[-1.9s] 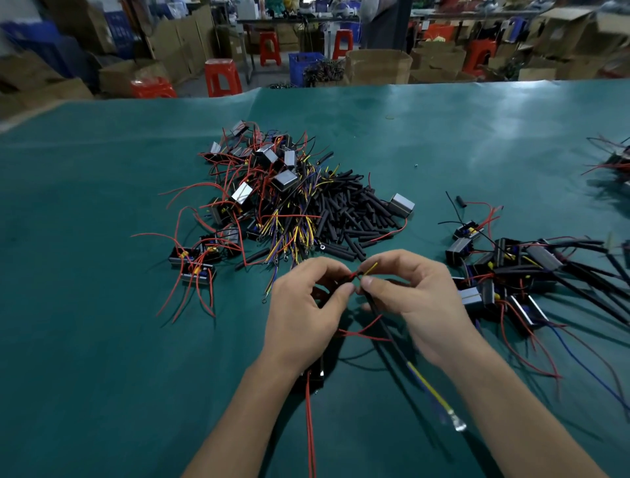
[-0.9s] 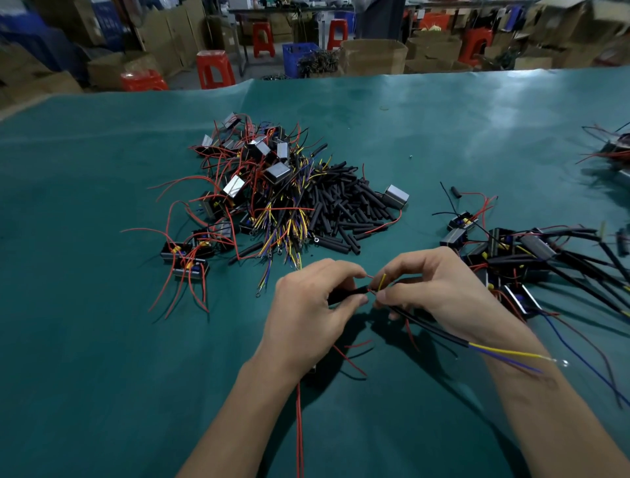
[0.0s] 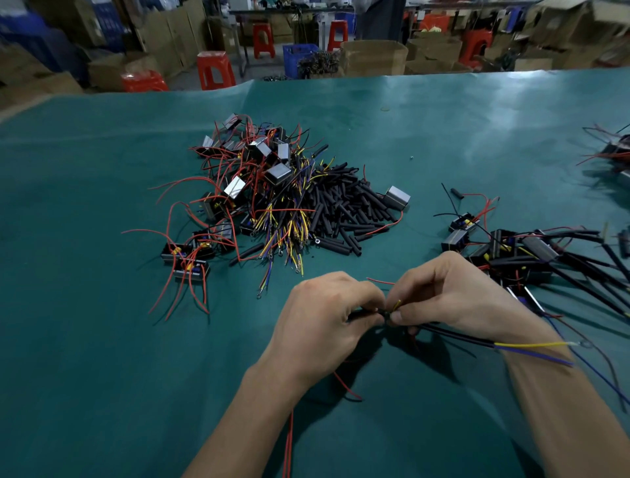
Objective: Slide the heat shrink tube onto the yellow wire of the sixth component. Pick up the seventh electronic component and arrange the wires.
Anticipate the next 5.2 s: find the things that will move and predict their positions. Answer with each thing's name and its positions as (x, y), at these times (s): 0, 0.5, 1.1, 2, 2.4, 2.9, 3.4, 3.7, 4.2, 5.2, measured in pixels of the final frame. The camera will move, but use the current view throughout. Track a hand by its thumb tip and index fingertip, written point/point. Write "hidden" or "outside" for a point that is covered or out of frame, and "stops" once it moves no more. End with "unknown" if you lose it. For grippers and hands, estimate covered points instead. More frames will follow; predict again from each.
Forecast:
black electronic component with red wires: hidden hidden (301, 369) (303, 375) (304, 370) (457, 307) (446, 310) stops
black-sleeved yellow and purple cable: (477, 341) (485, 346) (486, 340) (467, 343) (469, 357) (565, 268) hidden hidden hidden hidden
black heat shrink tube: (361, 313) (365, 312) (370, 311) (363, 304) (355, 310) (490, 255) hidden hidden hidden hidden
pair of black modules with red wires: (189, 252) (189, 252) (189, 252) (189, 252) (189, 252) (189, 252) (218, 242) (193, 254) (137, 215) (337, 330)
single black module with red wires: (190, 270) (190, 270) (190, 270) (190, 270) (190, 270) (190, 270) (190, 270) (190, 270) (155, 288) (169, 286)
left hand: (382, 317)/(380, 308) (383, 318)/(387, 320) (357, 306)/(359, 320) (344, 307)/(353, 319) (347, 310)/(352, 313) (256, 250)/(270, 241) (210, 240)/(208, 231) (178, 234)/(182, 226) (69, 156)/(81, 157) (329, 283)/(336, 285)
right hand: (393, 321)/(390, 312) (396, 328)/(392, 318) (396, 316)/(391, 301) (384, 302)/(378, 286) (369, 307)/(369, 302) (529, 273)/(521, 255) (268, 257)/(266, 255) (210, 240)/(213, 220) (176, 206)/(181, 195) (336, 274)/(329, 279)

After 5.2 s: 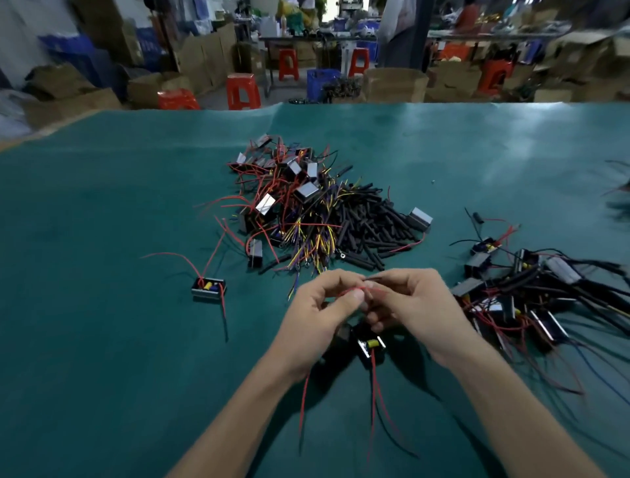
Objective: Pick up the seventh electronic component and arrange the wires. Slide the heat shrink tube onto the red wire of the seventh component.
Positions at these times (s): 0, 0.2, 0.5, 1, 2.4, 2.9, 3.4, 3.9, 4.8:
black heat shrink tube: hidden hidden hidden hidden (399, 275) (402, 271) (390, 281) (386, 281) (391, 267)
black heat shrink tube: hidden hidden hidden hidden (406, 297) (420, 295) (407, 304) (397, 306) (403, 302)
left hand: (360, 294)/(366, 297) (374, 291)/(372, 301) (374, 308)/(379, 304) (368, 293)/(368, 301) (353, 283)/(366, 291) (364, 286)/(378, 294) (353, 283)/(368, 284) (354, 285)/(366, 286) (356, 288)/(368, 287)
right hand: (364, 287)/(358, 291) (369, 297)/(359, 294) (388, 248)/(383, 250) (360, 271)/(377, 256) (396, 282)/(412, 279) (401, 282)/(418, 277) (390, 294)/(406, 285) (385, 290)/(397, 288) (382, 272)/(399, 278)

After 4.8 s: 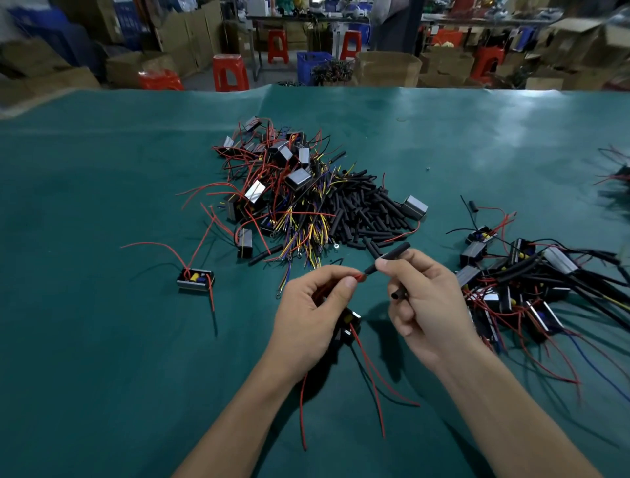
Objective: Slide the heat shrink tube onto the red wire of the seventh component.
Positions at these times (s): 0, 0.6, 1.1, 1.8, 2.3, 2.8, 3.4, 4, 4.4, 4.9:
black heat shrink tube: (387, 257) (381, 257) (387, 254) (380, 256) (374, 260) stops
black heat shrink tube: (399, 294) (399, 298) (406, 297) (393, 299) (388, 301) (372, 304) (375, 303) (366, 306) (388, 302) (389, 307)
left hand: (350, 280)/(362, 279) (351, 278)/(363, 285) (344, 276)/(358, 278) (347, 273)/(356, 276) (343, 268)/(351, 274) (339, 272)/(352, 281) (334, 266)/(347, 280) (332, 272)/(357, 277) (349, 284)/(361, 255) (337, 302)/(337, 287)
right hand: (377, 262)/(395, 269) (374, 264)/(376, 266) (383, 259)/(383, 260) (372, 263)/(376, 263) (365, 265)/(371, 267) (358, 265)/(365, 266) (359, 267)/(363, 266) (356, 264)/(361, 268) (365, 270)/(369, 274) (365, 269)/(365, 271)

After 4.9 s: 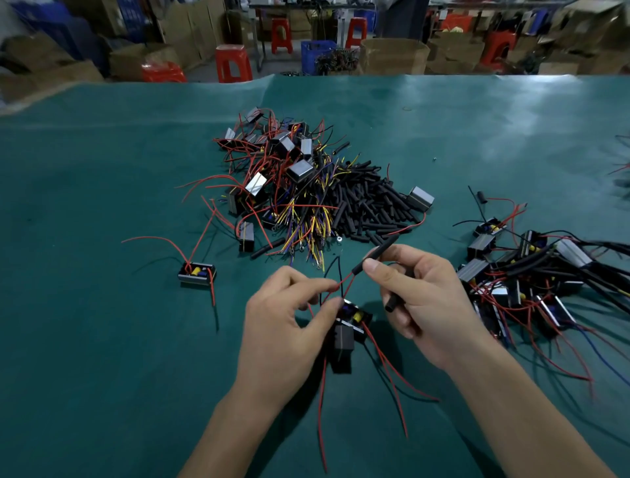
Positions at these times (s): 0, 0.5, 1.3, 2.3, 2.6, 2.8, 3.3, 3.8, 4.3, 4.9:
pair of black modules with red wires: (349, 327) (374, 331) (381, 339) (381, 324) (378, 332) (380, 336) (395, 329) stops
black heat shrink tube: (375, 254) (389, 250) (404, 275) (389, 279) (383, 294) (386, 291) (386, 273) (380, 279) stops
black heat shrink tube: (394, 302) (418, 296) (436, 306) (428, 297) (420, 310) (417, 314) (453, 296) (455, 254) (444, 256) (440, 260)
left hand: (340, 296)/(339, 281) (369, 285)/(369, 286) (390, 359)/(374, 337) (371, 308)/(371, 310) (375, 318)/(370, 304) (388, 303)/(388, 280) (395, 283)/(386, 288) (392, 289)/(390, 282) stops
right hand: (369, 262)/(368, 264) (389, 262)/(381, 261) (392, 286)/(391, 289) (379, 291)/(386, 302) (376, 306)/(381, 316) (378, 311)/(387, 321) (393, 300)/(409, 297) (445, 262)/(445, 243) (438, 259)/(436, 249) (437, 258)/(434, 255)

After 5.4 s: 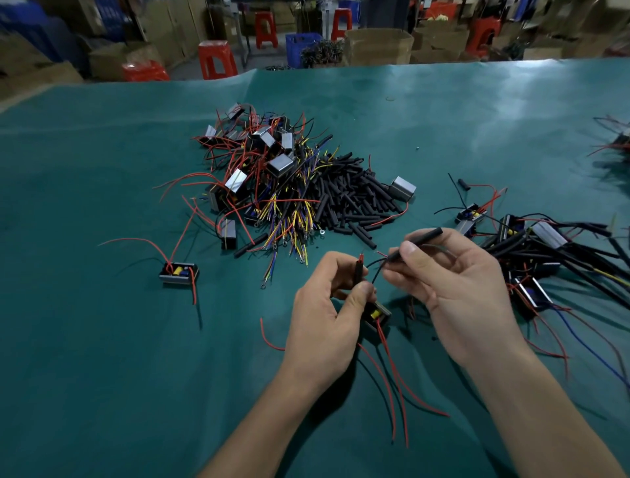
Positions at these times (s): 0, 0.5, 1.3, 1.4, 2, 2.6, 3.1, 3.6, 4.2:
black heat shrink tube: (357, 274) (366, 280) (371, 283) (371, 283) (361, 287) (359, 282) (353, 281) (364, 284) (363, 282)
black heat shrink tube: (414, 244) (415, 245) (386, 280) (384, 282) (372, 282) (384, 281) (374, 286) (370, 286) (370, 282)
left hand: (367, 282)/(367, 278) (374, 287)/(371, 280) (379, 293)/(373, 287) (377, 295)/(373, 289) (363, 302)/(361, 299) (366, 302)/(360, 298) (358, 308)/(354, 297) (363, 301)/(363, 293) (359, 299)/(354, 299)
right hand: (407, 247)/(408, 243) (403, 249)/(407, 248) (369, 295)/(379, 292) (369, 298)/(381, 296) (368, 292)/(369, 292) (383, 281)/(387, 278) (372, 290)/(378, 287) (372, 285)/(373, 274) (374, 264)/(373, 254)

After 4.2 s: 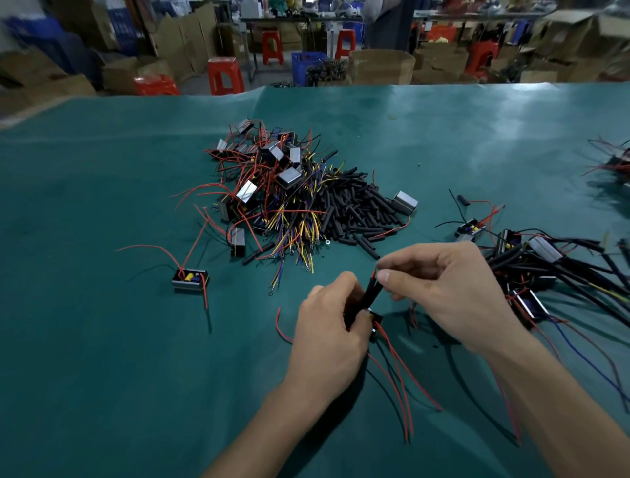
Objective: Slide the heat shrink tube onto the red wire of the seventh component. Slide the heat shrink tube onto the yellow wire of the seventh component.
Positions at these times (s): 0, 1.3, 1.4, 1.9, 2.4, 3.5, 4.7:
pair of black modules with red wires: (373, 324) (343, 291) (343, 287) (346, 322) (347, 323) (345, 326) (334, 345)
black heat shrink tube: (368, 293) (345, 280) (340, 279) (334, 277) (332, 276) (332, 280) (334, 284)
black heat shrink tube: (375, 293) (351, 277) (349, 276) (344, 273) (344, 273) (343, 276) (343, 284)
black-sleeved yellow and purple cable: hidden hidden hidden (397, 350) (408, 336) (391, 343) (368, 353)
left hand: (364, 308)/(359, 308) (347, 284)/(348, 284) (343, 284)/(346, 283) (338, 282)/(342, 278) (337, 281)/(340, 277) (339, 282)/(347, 269) (350, 274)/(354, 279)
right hand: (379, 275)/(378, 266) (344, 202)/(340, 199) (381, 232)/(378, 212) (380, 322)/(394, 309) (369, 288)/(373, 283) (360, 274)/(359, 276) (346, 284)/(354, 263)

